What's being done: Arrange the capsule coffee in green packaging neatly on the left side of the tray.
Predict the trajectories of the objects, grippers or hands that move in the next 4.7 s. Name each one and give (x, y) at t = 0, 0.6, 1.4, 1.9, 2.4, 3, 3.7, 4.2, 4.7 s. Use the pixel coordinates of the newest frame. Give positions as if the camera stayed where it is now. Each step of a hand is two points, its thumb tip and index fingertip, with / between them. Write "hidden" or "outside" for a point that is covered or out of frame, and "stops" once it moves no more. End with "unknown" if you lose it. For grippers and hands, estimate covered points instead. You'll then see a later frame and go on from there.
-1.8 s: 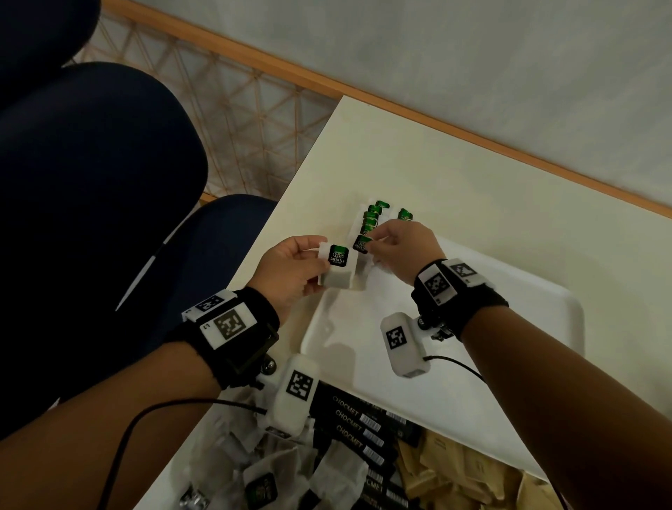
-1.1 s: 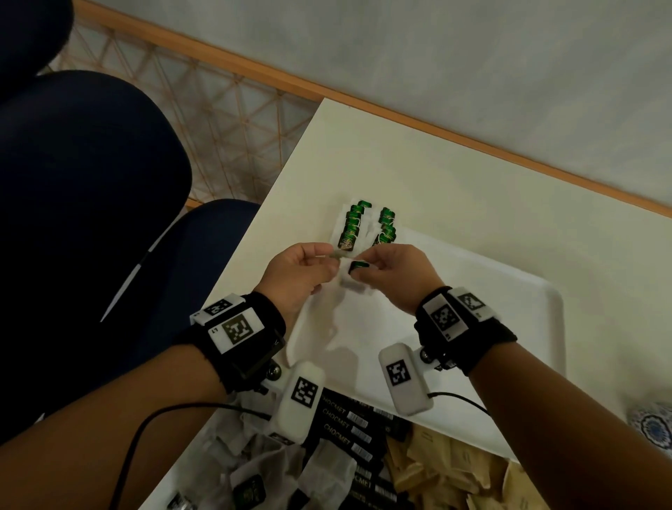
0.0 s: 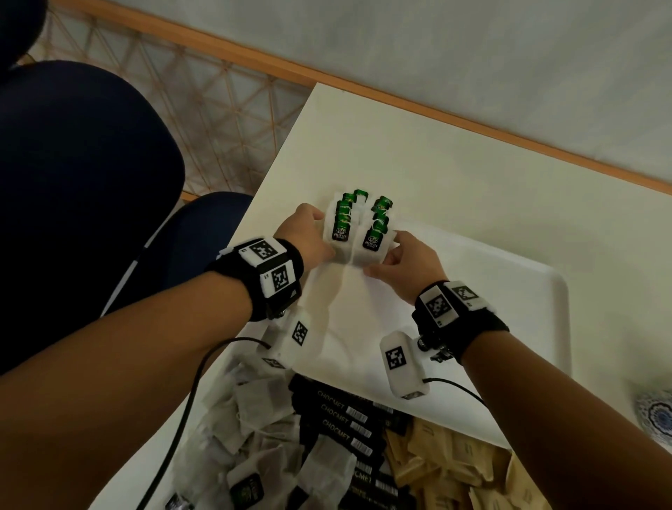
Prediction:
bunch of white sachets: (271, 447) (271, 447) (273, 479) (259, 505) (278, 481) (282, 502) (290, 489) (263, 458) (257, 432)
white sachet with green tag: hidden hidden hidden hidden hidden hidden hidden (304, 457) (320, 443)
left hand: (340, 251)/(318, 215) (264, 370)/(262, 343) (267, 406)/(268, 393) outside/(237, 472) outside/(278, 439) (255, 480)/(268, 483) outside/(328, 466) (294, 452)/(304, 426) (274, 443)/(285, 416)
right hand: (365, 269)/(380, 240) (332, 395)/(322, 381) (309, 476)/(312, 459) (281, 487)/(272, 455) outside/(283, 480) outside/(296, 491) (296, 474)/(305, 457) (290, 459)/(291, 443) (323, 423)/(318, 415)

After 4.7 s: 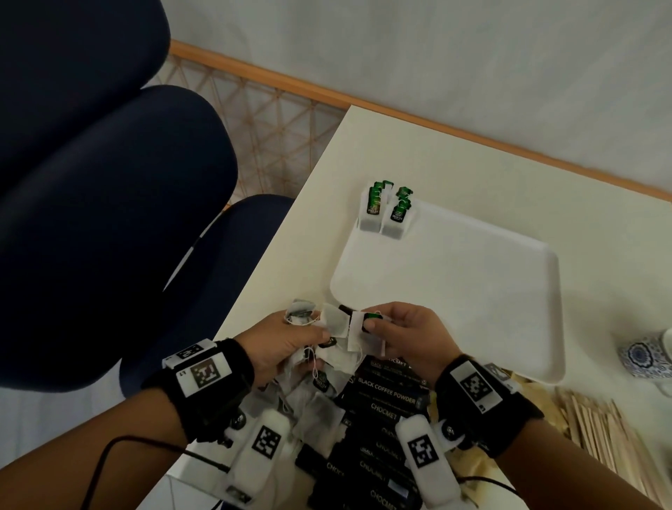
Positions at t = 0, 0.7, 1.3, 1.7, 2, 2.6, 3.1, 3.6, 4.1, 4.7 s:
bunch of white sachets: (315, 334) (319, 302) (313, 254) (326, 242) (342, 237) (330, 238) (326, 243) (340, 245) (342, 245) (340, 238)
white sachet with green tag: (365, 331) (381, 271) (366, 221) (370, 213) (370, 207) stops
white sachet with green tag: hidden hidden hidden hidden hidden (370, 238) (385, 242) (357, 228) (373, 242) (391, 216)
left hand: (330, 337)/(336, 325) (327, 299)/(331, 290) (325, 253)/(320, 236) (335, 237)/(336, 230) (349, 231)/(357, 229) (340, 233)/(346, 231) (336, 239)/(340, 233) (359, 248)/(360, 239) (364, 243)/(355, 239) (355, 233)/(343, 225)
right hand: (366, 325)/(362, 320) (396, 268)/(393, 270) (380, 216)/(368, 207) (382, 200)/(376, 190) (361, 272)/(359, 225) (378, 257)/(374, 257) (400, 250)/(394, 249) (362, 248)/(362, 249) (367, 248)/(378, 239) (388, 218)/(387, 217)

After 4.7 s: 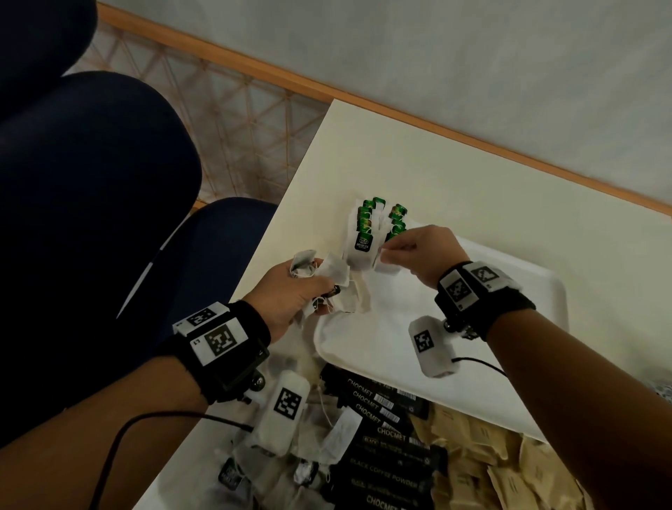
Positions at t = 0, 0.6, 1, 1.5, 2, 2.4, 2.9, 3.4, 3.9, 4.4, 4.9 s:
bunch of white sachets: (326, 282) (340, 291) (344, 303) (340, 303) (341, 304) (345, 302) (347, 291) (318, 287) (319, 285) (339, 287) (334, 284)
white sachet with green tag: hidden hidden (377, 290) (374, 303) (381, 282) (378, 296) (376, 281) (370, 258) (357, 256) stops
white sachet with green tag: hidden hidden hidden hidden hidden hidden hidden (368, 293) (368, 293) (370, 288) (385, 271)
left hand: (344, 282)/(328, 260) (360, 295)/(347, 273) (369, 317)/(356, 286) (360, 313)/(363, 292) (354, 314)/(362, 290) (360, 316)/(368, 296) (383, 286)/(373, 280) (328, 283)/(320, 259) (330, 287)/(326, 268) (350, 287)/(357, 278) (344, 299)/(352, 278)
right hand: (382, 252)/(380, 248) (370, 263)/(364, 248) (382, 273)/(384, 254) (366, 275)/(350, 287) (382, 279)/(377, 253) (369, 290)/(369, 282) (365, 283)/(366, 268) (380, 251)/(371, 247) (369, 246)/(365, 238) (362, 290)/(370, 281) (392, 261)/(389, 258)

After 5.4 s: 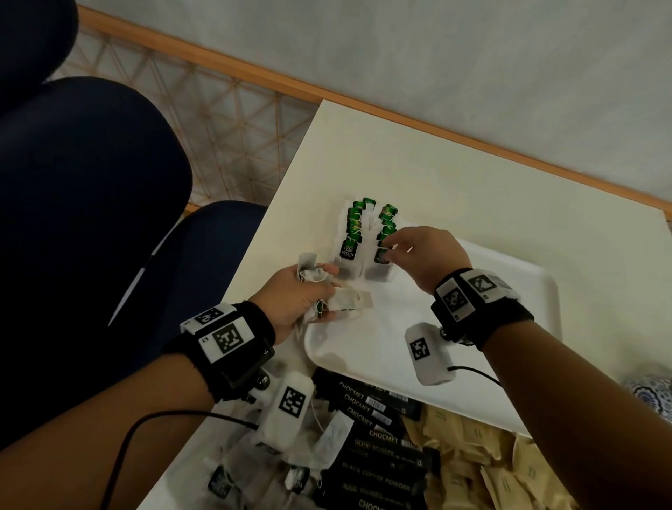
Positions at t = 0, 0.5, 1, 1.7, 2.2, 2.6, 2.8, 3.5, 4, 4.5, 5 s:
bunch of white sachets: (324, 288) (322, 285) (299, 279) (314, 282) (321, 287) (317, 290) (310, 290) (326, 297) (331, 310) (323, 307) (319, 305)
white sachet with green tag: hidden (348, 295) (359, 289) (348, 263) stops
white sachet with green tag: hidden hidden hidden hidden (349, 274) (351, 289) (367, 290) (381, 274) hidden hidden hidden
left hand: (335, 291)/(341, 274) (342, 273)/(350, 271) (314, 261)/(324, 261) (326, 260)/(340, 272) (350, 271)/(352, 273) (354, 285)/(350, 283) (332, 276)/(341, 275) (341, 280)/(358, 278) (360, 304)/(361, 293) (347, 275)/(353, 287) (346, 296)/(351, 278)
right hand: (388, 247)/(381, 243) (355, 302)/(350, 292) (371, 282)/(359, 277) (346, 253)/(343, 245) (350, 291)/(360, 275) (361, 277)/(354, 272) (374, 282)/(368, 282) (391, 259)/(384, 256) (349, 279)/(348, 275) (342, 312)/(349, 303) (370, 271)/(368, 269)

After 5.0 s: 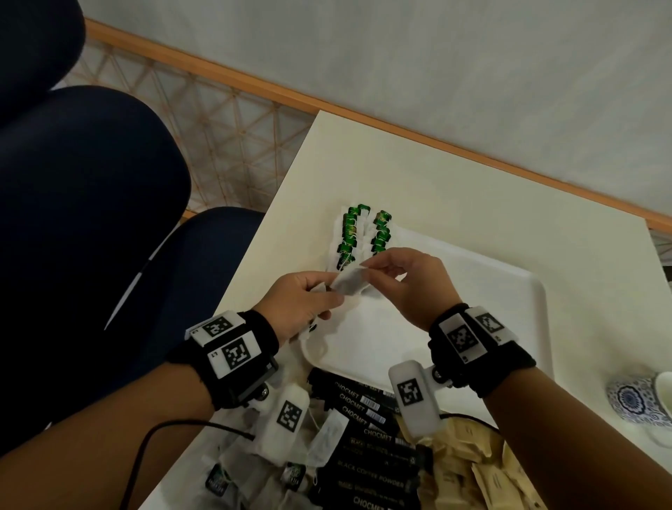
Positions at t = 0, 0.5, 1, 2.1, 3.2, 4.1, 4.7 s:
bunch of white sachets: (315, 306) (320, 310) (309, 300) (298, 299) (332, 300) hidden hidden
white sachet with green tag: (350, 280) (350, 288) (368, 280) (340, 278) hidden hidden hidden
white sachet with green tag: hidden hidden hidden hidden (349, 295) (370, 279) (373, 285)
left hand: (341, 297)/(346, 280) (340, 275)/(346, 284) (319, 302)/(336, 282) (299, 271)/(316, 268) (336, 278)/(341, 284) (327, 273)/(331, 276) (327, 277)/(330, 269)
right hand: (364, 273)/(362, 271) (369, 281)/(345, 272) (382, 270)/(363, 265) (352, 262)/(344, 250) (362, 299)/(340, 283) (378, 271)/(367, 271) (380, 276)/(375, 273)

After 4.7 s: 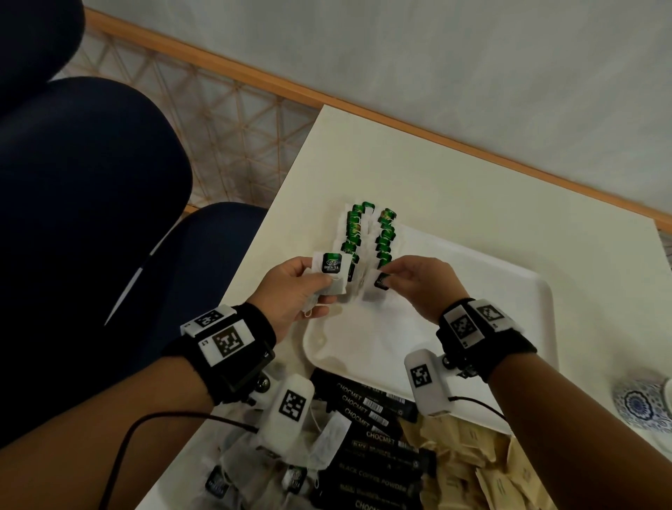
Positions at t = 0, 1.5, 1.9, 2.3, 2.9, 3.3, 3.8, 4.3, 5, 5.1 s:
white sachet with green tag: (331, 271) (339, 285) stops
white sachet with green tag: hidden (300, 277) (350, 294) (372, 323) (371, 294) (368, 294) (369, 301) stops
heap of white sachets: hidden hidden (276, 458) (276, 458) (276, 458) (276, 458) (276, 458) (271, 476) (271, 488) (277, 482)
left hand: (331, 277)/(334, 268) (295, 258)/(312, 254) (346, 275)/(364, 277) (339, 284)/(330, 277) (342, 302)/(323, 275) (340, 298)/(321, 271) (274, 386)/(273, 347) (282, 375)/(273, 375) (258, 502)/(283, 429) outside/(293, 425)
right hand: (385, 276)/(380, 272) (344, 273)/(336, 255) (352, 277)/(348, 274) (364, 300)/(359, 300) (373, 310)/(395, 273) (376, 302)/(383, 298) (331, 418)/(321, 391) (334, 437)/(344, 439) (300, 505)/(298, 436) (298, 490)/(297, 433)

